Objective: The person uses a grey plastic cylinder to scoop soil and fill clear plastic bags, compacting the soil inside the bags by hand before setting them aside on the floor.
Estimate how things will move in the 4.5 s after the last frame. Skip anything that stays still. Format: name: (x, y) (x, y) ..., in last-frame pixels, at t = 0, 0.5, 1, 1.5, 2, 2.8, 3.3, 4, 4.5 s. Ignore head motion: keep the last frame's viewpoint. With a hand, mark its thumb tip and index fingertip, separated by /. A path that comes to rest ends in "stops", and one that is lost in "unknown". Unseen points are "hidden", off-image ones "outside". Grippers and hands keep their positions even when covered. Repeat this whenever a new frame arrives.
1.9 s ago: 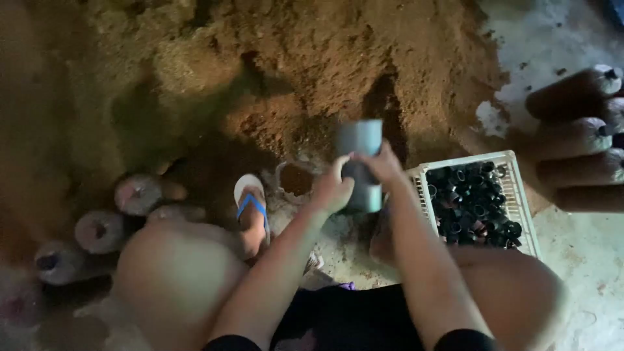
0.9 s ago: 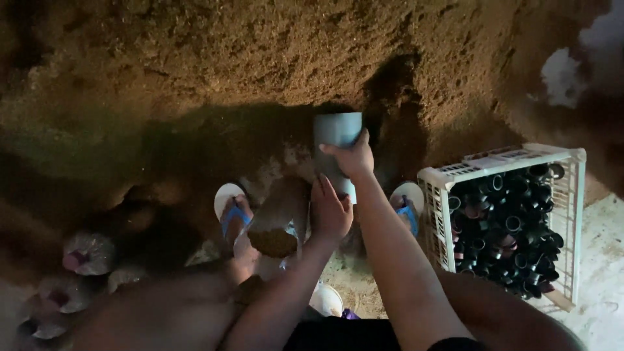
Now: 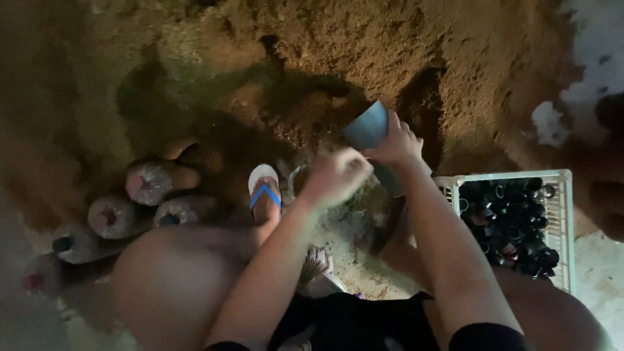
grey plastic cylinder: (378, 146) (379, 180) (379, 185) (380, 186) (379, 159) (375, 154) stops
clear plastic bag of soil: (304, 183) (307, 195) (308, 195) (310, 190) (308, 195) (299, 193) (313, 201) (323, 184) (331, 188)
left hand: (366, 166)/(365, 169) (296, 196)/(297, 169) (302, 201)/(304, 162) (312, 194)/(308, 166) (315, 162)/(317, 142) (351, 174)/(338, 154) (321, 188)/(297, 155) (293, 185)/(290, 198) (304, 188)/(297, 203)
right hand: (363, 153)/(392, 110) (363, 200)/(342, 132) (367, 208)/(333, 157) (368, 207)/(332, 160) (375, 182)/(359, 117) (383, 155)/(409, 134) (329, 182)/(350, 181) (355, 178)/(356, 181) (357, 177)/(363, 194)

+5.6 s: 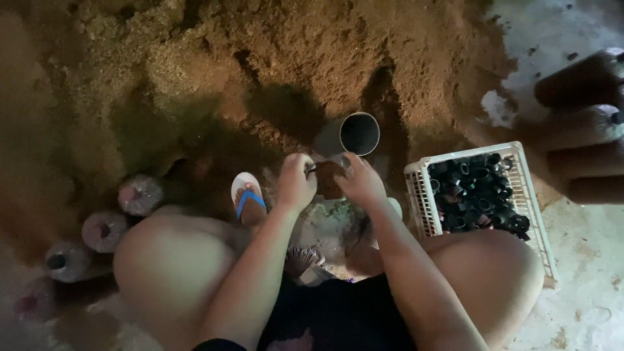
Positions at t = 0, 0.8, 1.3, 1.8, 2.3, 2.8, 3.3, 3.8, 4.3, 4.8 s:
left hand: (310, 173)/(309, 163) (322, 177)/(319, 177) (331, 178)/(329, 178) (327, 167)/(331, 164) (323, 171)/(322, 162) (326, 167)/(323, 159) (319, 175)/(317, 176) (305, 153)/(300, 152) (306, 175)/(290, 166) (305, 174)/(301, 183)
right hand: (341, 180)/(345, 155) (334, 173)/(334, 165) (335, 177)/(333, 178) (335, 169)/(333, 171) (324, 164)/(321, 164) (323, 154)/(322, 163) (322, 176)/(327, 179) (320, 178)/(345, 169) (322, 173)/(339, 151) (327, 175)/(339, 166)

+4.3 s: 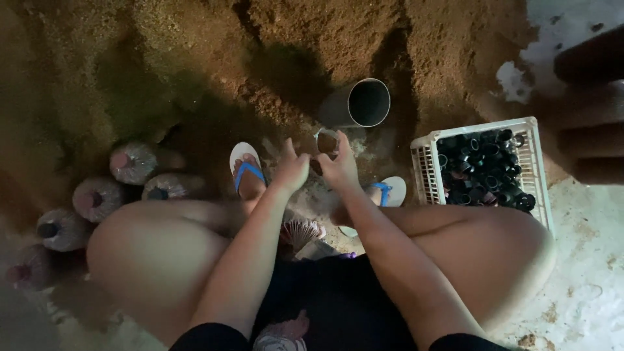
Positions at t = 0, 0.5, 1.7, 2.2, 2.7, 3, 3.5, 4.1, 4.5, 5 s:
clear plastic bag of soil: (320, 152) (320, 152) (321, 154) (314, 155) (319, 155) (321, 156) (316, 154) (330, 140) (318, 153) (331, 141)
left hand: (304, 152)/(288, 140) (303, 151)/(299, 160) (296, 158)/(287, 142) (313, 165)/(306, 128) (316, 157)/(313, 160) (320, 153)/(321, 153) (323, 160)/(301, 123) (335, 140)/(329, 127) (321, 150)/(314, 131) (333, 137)/(332, 128)
right hand: (321, 150)/(341, 126) (327, 152)/(340, 143) (349, 157)/(352, 137) (323, 146)/(325, 144) (323, 163)/(325, 153) (320, 163)/(324, 133) (328, 151)/(329, 129) (338, 124)/(331, 125) (321, 142)/(322, 144) (341, 122)/(334, 125)

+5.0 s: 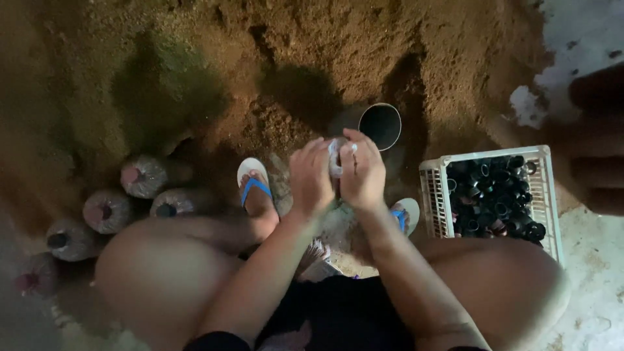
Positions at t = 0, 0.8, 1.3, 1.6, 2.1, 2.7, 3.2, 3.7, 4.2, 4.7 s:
clear plastic bag of soil: (336, 164) (325, 178) (316, 185) (314, 183) (315, 182) (319, 179) (322, 181) (319, 184) (317, 177) (317, 177)
left hand: (338, 159)/(337, 152) (295, 162)/(301, 158) (303, 164)/(298, 162) (305, 163)/(311, 155) (323, 178)/(311, 162) (309, 180)/(310, 171) (316, 198)/(318, 183) (314, 185)/(315, 184) (319, 184)/(312, 168) (313, 176)/(316, 166)
right hand: (346, 146)/(339, 148) (327, 198)/(347, 155) (309, 210)/(326, 166) (312, 203)/(317, 170) (316, 200)/(314, 173) (338, 178)/(337, 173) (331, 203)/(335, 168) (316, 186)/(322, 162) (323, 171)/(320, 164) (318, 176)/(322, 178)

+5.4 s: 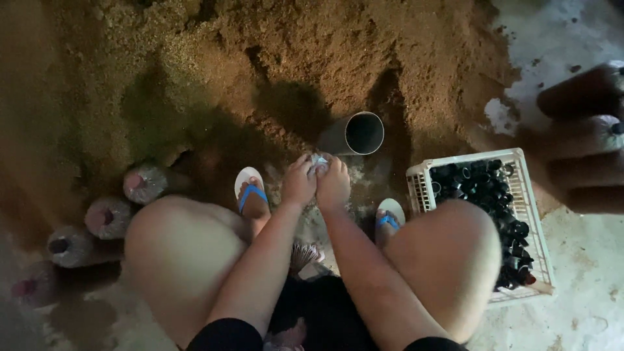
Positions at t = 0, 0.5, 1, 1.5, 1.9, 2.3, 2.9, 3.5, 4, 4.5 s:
clear plastic bag of soil: (318, 167) (316, 167) (321, 169) (322, 165) (324, 164) (323, 168) (322, 174) (323, 181) (320, 180) (322, 175)
left hand: (315, 169)/(312, 165) (307, 169)/(309, 165) (317, 169)/(312, 159) (307, 181)/(318, 166) (315, 177)/(320, 166) (309, 179)/(315, 167) (316, 175)/(312, 182) (325, 181)/(322, 186) (311, 196)/(321, 164) (321, 174)/(317, 183)
right hand: (320, 167)/(330, 162) (317, 164)/(328, 158) (318, 164)/(332, 160) (321, 165)/(337, 155) (319, 165)/(337, 155) (323, 169)/(337, 159) (313, 187)/(332, 154) (323, 194)/(326, 165) (315, 189)/(326, 158) (321, 182)/(324, 156)

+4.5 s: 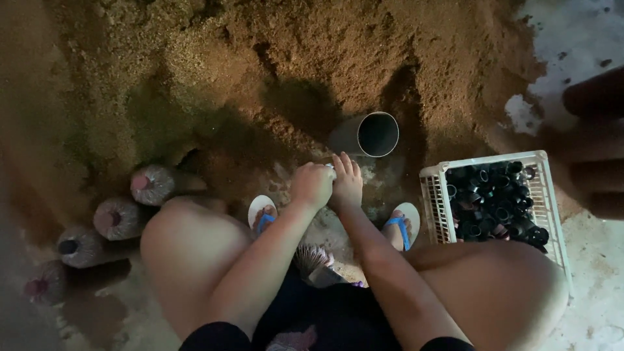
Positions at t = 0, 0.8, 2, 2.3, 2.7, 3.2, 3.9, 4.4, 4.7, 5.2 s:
clear plastic bag of soil: (331, 176) (331, 176) (338, 160) (331, 167) (327, 169) (345, 166) (350, 189) stops
left hand: (330, 176)/(325, 185) (324, 180)/(332, 163) (302, 185)/(298, 170) (312, 195)/(306, 167) (321, 178)/(316, 158) (343, 147)/(330, 163) (468, 171)/(455, 180) (475, 220)/(472, 220) (475, 222)/(473, 219) (481, 218)/(479, 209)
right hand: (329, 183)/(333, 156) (332, 179)/(339, 153) (341, 143)/(341, 136) (330, 162)/(330, 155) (324, 162)/(331, 156) (355, 122)/(367, 150) (501, 177)/(494, 163) (490, 225)/(489, 225) (484, 234)/(496, 226) (477, 222)/(482, 216)

